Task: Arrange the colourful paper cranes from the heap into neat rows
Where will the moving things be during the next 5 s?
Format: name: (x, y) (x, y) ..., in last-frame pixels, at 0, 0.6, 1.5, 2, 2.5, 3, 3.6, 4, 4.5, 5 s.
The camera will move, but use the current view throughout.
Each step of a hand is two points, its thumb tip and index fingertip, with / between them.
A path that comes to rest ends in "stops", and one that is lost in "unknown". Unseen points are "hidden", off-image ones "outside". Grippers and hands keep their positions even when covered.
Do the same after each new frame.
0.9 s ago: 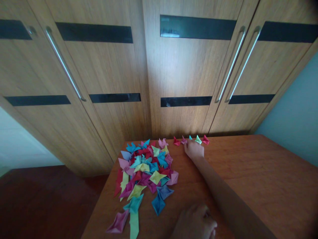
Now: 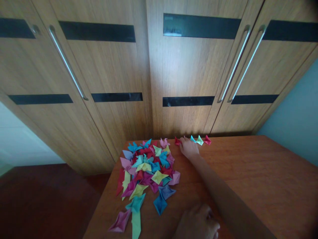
blue paper crane: (160, 204) (160, 204) (160, 204) (160, 204) (160, 204) (160, 204) (164, 206) (179, 189) (212, 172) (217, 138)
left hand: (216, 236)/(214, 233) (216, 238)/(215, 233) (218, 238)/(215, 234) (214, 237)/(217, 230) (211, 229)/(211, 227) (157, 208)/(159, 194) (158, 215)/(166, 209) (171, 197)/(178, 194) (198, 189)/(205, 176) (208, 207)/(218, 206)
right hand: (181, 143)/(182, 143) (181, 143)/(182, 143) (182, 144)/(182, 142) (175, 146)/(176, 143) (178, 148)/(177, 143) (193, 172)/(188, 167) (193, 173)/(188, 171) (197, 177)/(190, 170) (219, 171)/(217, 172) (220, 141)/(221, 142)

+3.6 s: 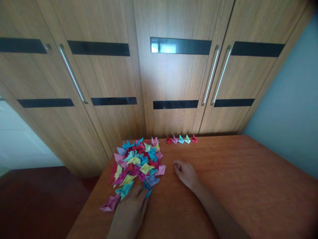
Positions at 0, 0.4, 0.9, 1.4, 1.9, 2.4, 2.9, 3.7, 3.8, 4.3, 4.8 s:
blue paper crane: (148, 191) (159, 174) (190, 163) (202, 137) stops
lavender paper crane: (153, 181) (153, 181) (153, 181) (153, 181) (153, 181) (153, 181) (153, 181) (159, 172) (164, 168) (183, 170) (210, 140)
left hand: (142, 198)/(150, 195) (152, 180)/(158, 179) (176, 176)/(182, 166) (185, 192)/(193, 191) (186, 193)/(194, 192) (173, 180)/(179, 176) (145, 180)/(150, 177) (152, 175)/(156, 176) (158, 172)/(161, 172) (175, 169)/(179, 168) (179, 182)/(185, 183)
right hand: (177, 167)/(174, 165) (176, 166)/(172, 162) (196, 162)/(195, 164) (205, 140)/(206, 141) (202, 141)/(204, 142) (198, 152)/(197, 153) (195, 159)/(194, 160) (193, 158)/(192, 160) (190, 161)/(189, 162) (190, 169)/(190, 171) (213, 142)/(213, 143)

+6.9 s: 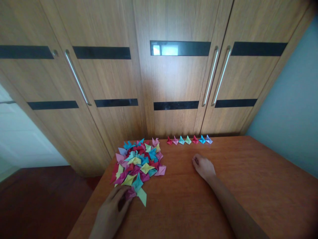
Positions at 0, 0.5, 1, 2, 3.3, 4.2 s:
pink paper crane: (130, 194) (128, 181) (186, 157) (217, 132) (214, 139) (214, 139)
left hand: (129, 197)/(131, 189) (123, 186)/(124, 182) (179, 159)/(183, 157) (187, 172)/(190, 170) (191, 178)/(198, 177) (146, 170)/(149, 164)
right hand: (194, 160)/(195, 162) (194, 160)/(195, 162) (196, 159)/(193, 156) (220, 136)/(221, 136) (214, 148)/(215, 148) (193, 159)/(192, 160)

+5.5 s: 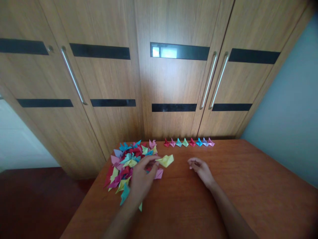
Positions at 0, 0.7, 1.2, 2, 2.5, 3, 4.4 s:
yellow paper crane: (166, 161) (189, 160) (215, 140) (211, 146) stops
left hand: (157, 163)/(159, 159) (180, 164)/(182, 159) (183, 166)/(185, 160) (182, 169)/(186, 162) (182, 168)/(186, 163) (180, 166)/(184, 163) (119, 203)/(118, 198)
right hand: (190, 162)/(189, 163) (194, 162)/(194, 159) (218, 144)/(219, 145) (213, 150)/(215, 152) (220, 152)/(219, 153) (189, 163)/(187, 165) (189, 164)/(187, 166)

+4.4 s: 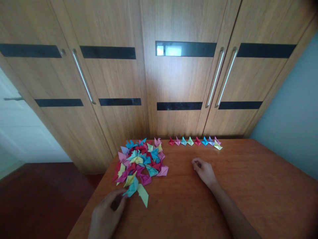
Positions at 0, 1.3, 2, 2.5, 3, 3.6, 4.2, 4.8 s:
teal paper crane: (132, 189) (199, 153) (213, 146) stops
left hand: (126, 195)/(126, 191) (183, 161)/(184, 158) (184, 165)/(188, 162) (184, 165)/(188, 163) (184, 165)/(189, 163) (185, 167)/(189, 165) (152, 174)/(156, 170) (126, 187)/(126, 182)
right hand: (194, 162)/(192, 164) (205, 155)/(203, 154) (214, 150)/(216, 151) (213, 148)/(215, 150) (214, 150)/(215, 152) (191, 161)/(191, 163) stops

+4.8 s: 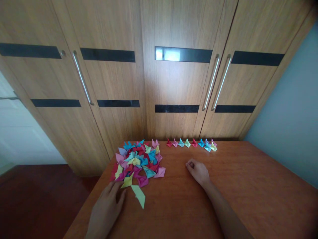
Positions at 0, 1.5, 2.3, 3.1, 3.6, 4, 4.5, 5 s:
yellow paper crane: (128, 181) (185, 164) (201, 147) stops
left hand: (123, 189)/(123, 184) (179, 164)/(183, 162) (181, 166)/(185, 166) (181, 167)/(185, 166) (182, 166)/(186, 166) (181, 175)/(186, 173) (136, 176)/(140, 171) (137, 181)/(142, 178)
right hand: (188, 164)/(189, 167) (190, 161)/(189, 162) (203, 149)/(204, 151) (204, 151)/(205, 152) (187, 162)/(188, 166) stops

